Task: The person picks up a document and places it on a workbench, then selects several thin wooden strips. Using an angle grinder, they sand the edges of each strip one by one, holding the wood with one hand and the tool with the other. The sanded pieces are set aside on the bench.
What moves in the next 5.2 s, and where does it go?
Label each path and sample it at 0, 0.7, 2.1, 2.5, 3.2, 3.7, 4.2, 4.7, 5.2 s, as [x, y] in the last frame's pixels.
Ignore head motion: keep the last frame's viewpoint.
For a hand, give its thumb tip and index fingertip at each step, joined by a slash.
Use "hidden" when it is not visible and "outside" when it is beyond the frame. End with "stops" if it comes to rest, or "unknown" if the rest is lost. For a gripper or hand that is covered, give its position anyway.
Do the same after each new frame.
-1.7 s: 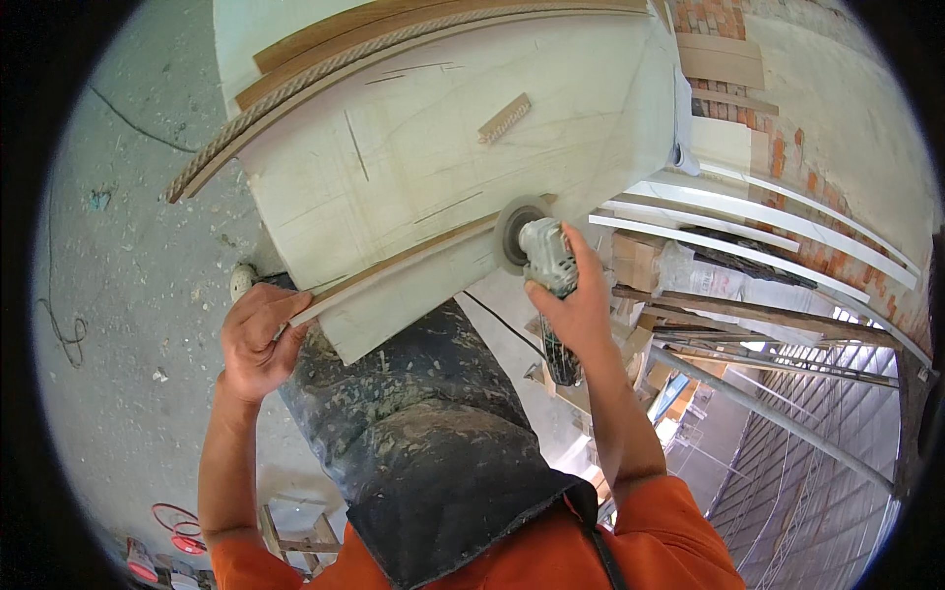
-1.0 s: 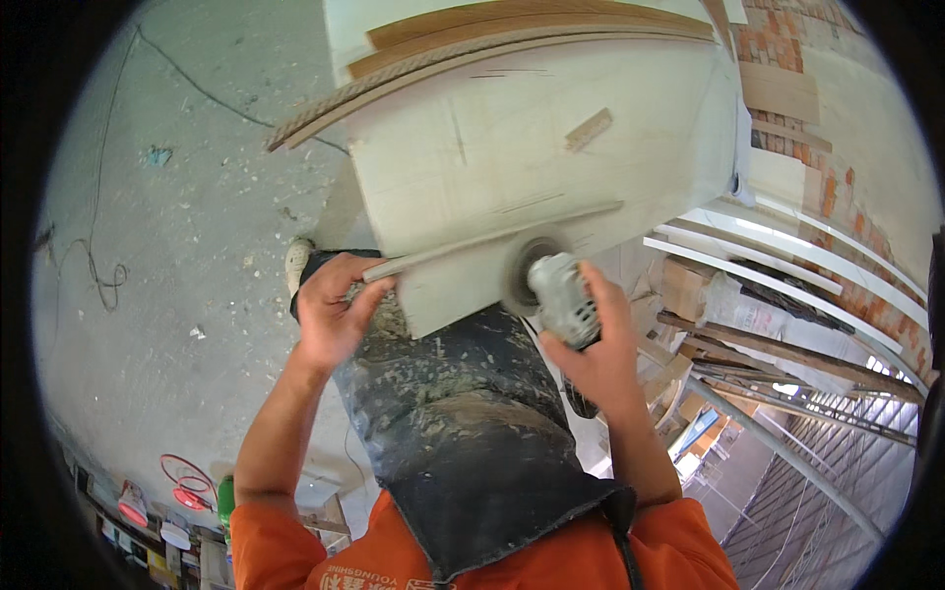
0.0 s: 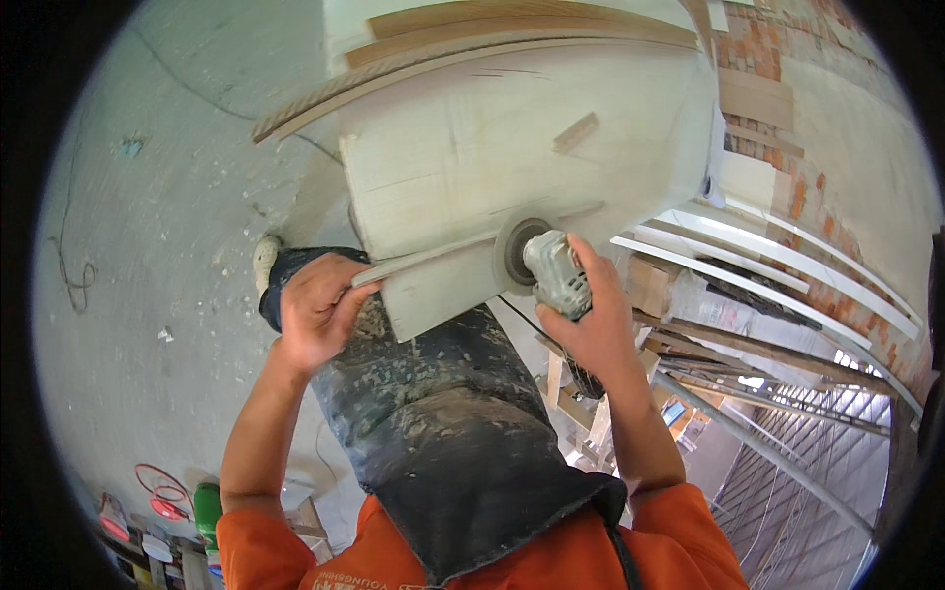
angle grinder: [557, 283] [627, 295] [601, 369] [603, 369] [598, 360] [600, 350] [611, 330] [594, 344] [550, 384]
medium-length wooden strip: [475, 240] [498, 239] outside outside outside stops
short wooden strip: [576, 133] [576, 133] [576, 133] [576, 133] [583, 127] [593, 130] [474, 223] [470, 237] [525, 264]
left hand: [375, 285]/[373, 274] [345, 289]/[344, 274] outside outside [517, 123]/[510, 97] [523, 123]/[514, 122] [433, 205]/[427, 214] [419, 222]/[397, 224] [443, 242]/[452, 231]
right hand: [545, 308]/[572, 235] [623, 274]/[648, 250] [613, 362]/[634, 351] [613, 361]/[634, 347] [605, 355]/[624, 335] [606, 346]/[625, 322] [617, 327]/[640, 289] [598, 341]/[625, 309] [584, 358]/[566, 322]

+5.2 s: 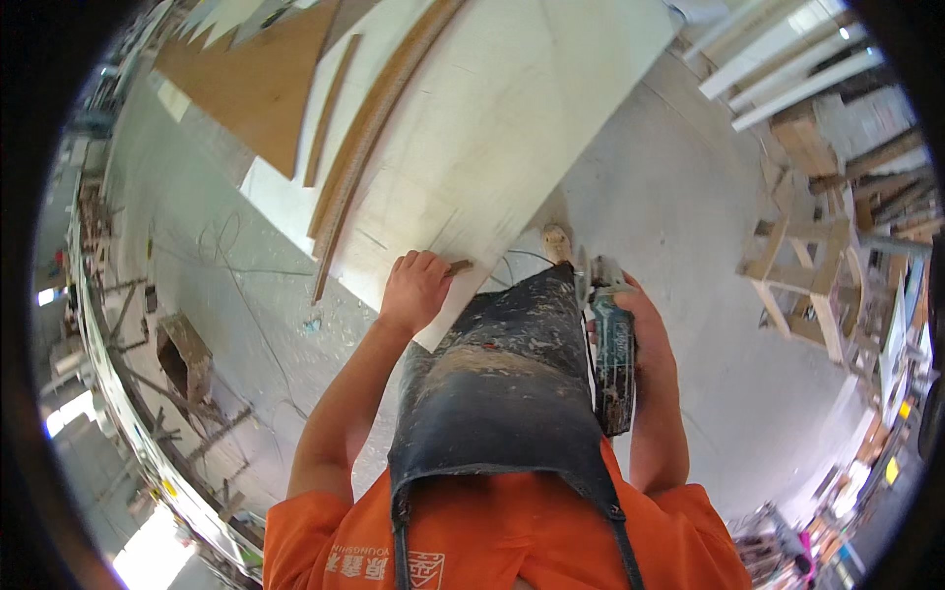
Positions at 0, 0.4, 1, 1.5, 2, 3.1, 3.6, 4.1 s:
angle grinder: [611, 336] [571, 348] [562, 344] [555, 341] [555, 336] [554, 334] [554, 336] [587, 334]
short wooden strip: [450, 270] [497, 250] [501, 253] [502, 253] [504, 253] [504, 254] [502, 254] [474, 255]
left hand: [447, 279]/[445, 270] [489, 261]/[489, 252] [495, 260]/[508, 244] [494, 261]/[507, 245] [494, 261]/[507, 244] [495, 262]/[508, 248] [492, 262]/[502, 246] [478, 248]/[473, 235]
right hand: [620, 295]/[612, 267] [579, 313]/[570, 286] unknown

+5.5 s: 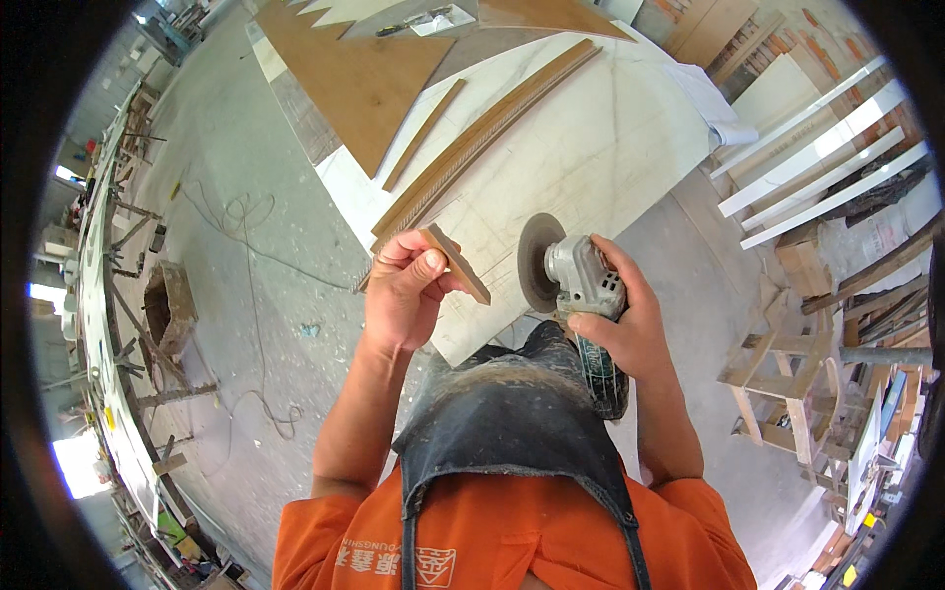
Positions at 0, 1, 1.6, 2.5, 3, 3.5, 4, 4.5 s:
angle grinder: [586, 299] [572, 302] [637, 353] [634, 339] [644, 361] [642, 345] [651, 337] [652, 339]
short wooden strip: [456, 263] [423, 231] [429, 142] [436, 132] stops
long thin wooden strip: [481, 147] [481, 147] [481, 147] [510, 140] [500, 172] [493, 226] [475, 247] [469, 260]
left hand: [435, 255]/[440, 241] [396, 238]/[396, 222] [426, 148]/[427, 144] [453, 197]/[455, 195] [465, 224]/[459, 210] [464, 277]/[452, 275] [460, 268]/[458, 260] [434, 312]/[421, 301]
right hand: [574, 320]/[593, 240] [566, 318]/[568, 249] [638, 350]/[656, 306] [632, 327]/[653, 286] [642, 353]/[664, 311] [639, 338]/[653, 292] [650, 332]/[660, 282] [646, 334]/[657, 280]

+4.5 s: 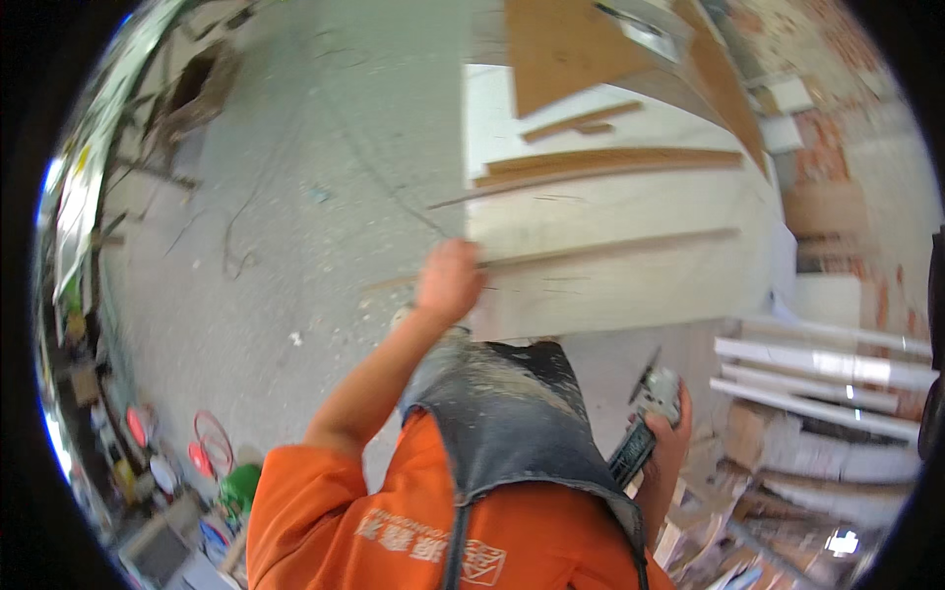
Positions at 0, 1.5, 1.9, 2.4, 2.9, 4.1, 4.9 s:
angle grinder: [647, 420] [658, 311] [712, 309] [706, 389] [652, 427] [670, 365] [699, 368]
long thin wooden strip: [546, 255] [539, 301] [532, 302] [552, 280] [657, 284] [642, 307] [634, 306]
left hand: [476, 274]/[470, 255] [327, 326]/[322, 322] [303, 321]/[300, 317] [352, 291]/[354, 266] [630, 285]/[636, 277] [602, 315]/[613, 309] [606, 322]/[618, 315]
right hand: [651, 416]/[676, 377] [647, 315]/[666, 276] [705, 295]/[725, 276] [725, 365]/[728, 360] [674, 409]/[661, 390] [677, 355]/[659, 332] [700, 366]/[691, 339]

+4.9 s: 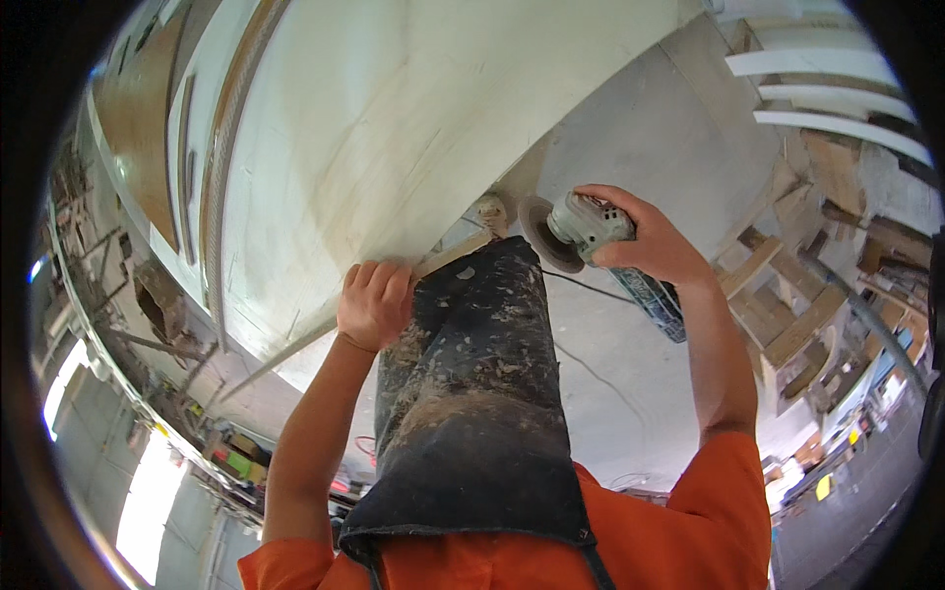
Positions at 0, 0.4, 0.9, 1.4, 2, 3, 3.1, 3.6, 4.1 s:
angle grinder: [608, 248] [573, 212] [562, 198] [627, 206] [643, 343] [540, 356] [526, 353] [503, 356] [501, 349]
long thin wooden strip: [354, 311] [365, 314] [374, 312] [371, 315] [355, 296] [255, 209] [252, 209] [245, 217] [246, 223]
left hand: [409, 281]/[407, 271] [413, 287]/[414, 274] [413, 291]/[416, 278] [433, 289]/[433, 276] [314, 334]/[310, 330] [128, 235]/[140, 237] [129, 230]/[142, 232] [126, 224]/[137, 227] [133, 229]/[142, 234]
right hand: [598, 253]/[576, 192] [577, 237]/[524, 185] [574, 214]/[520, 177] [622, 221]/[591, 157] [663, 318]/[655, 291] [564, 323]/[555, 284] [545, 317]/[533, 279] [514, 325]/[498, 283] [510, 314]/[497, 276]

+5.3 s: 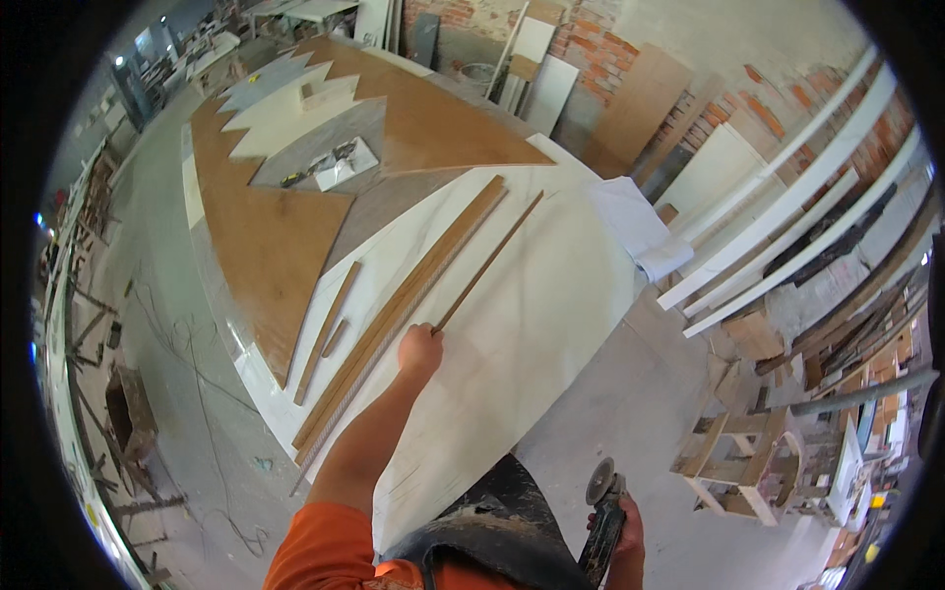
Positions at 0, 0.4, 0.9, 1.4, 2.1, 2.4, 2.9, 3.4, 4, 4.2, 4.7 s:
angle grinder: [604, 519] [609, 496] [600, 495] [603, 501] [618, 461] [612, 469] [558, 528] [437, 536] [392, 544] [405, 529] [508, 441]
long thin wooden strip: [443, 322] [427, 332] [414, 353] stops
long thin wooden strip: [394, 323] [394, 323] [388, 335] [379, 374] [425, 454] [408, 471] [381, 497] [367, 497] [354, 506] [356, 502] [363, 497]
left hand: [441, 334]/[433, 338] [440, 328]/[435, 325] [366, 384]/[364, 376] [366, 406]/[361, 399] [427, 462]/[422, 454] [410, 485]/[399, 473] [349, 554]/[342, 545] [383, 527]/[373, 519] stops
right hand: [623, 497]/[615, 484] [627, 477]/[611, 473] [616, 470]/[608, 455] [623, 478]/[603, 473] [626, 430]/[609, 436] [617, 442]/[599, 443] [553, 501]/[545, 489] [440, 546]/[418, 505] [409, 559]/[375, 527] [421, 545]/[390, 509] [494, 443]/[497, 398]

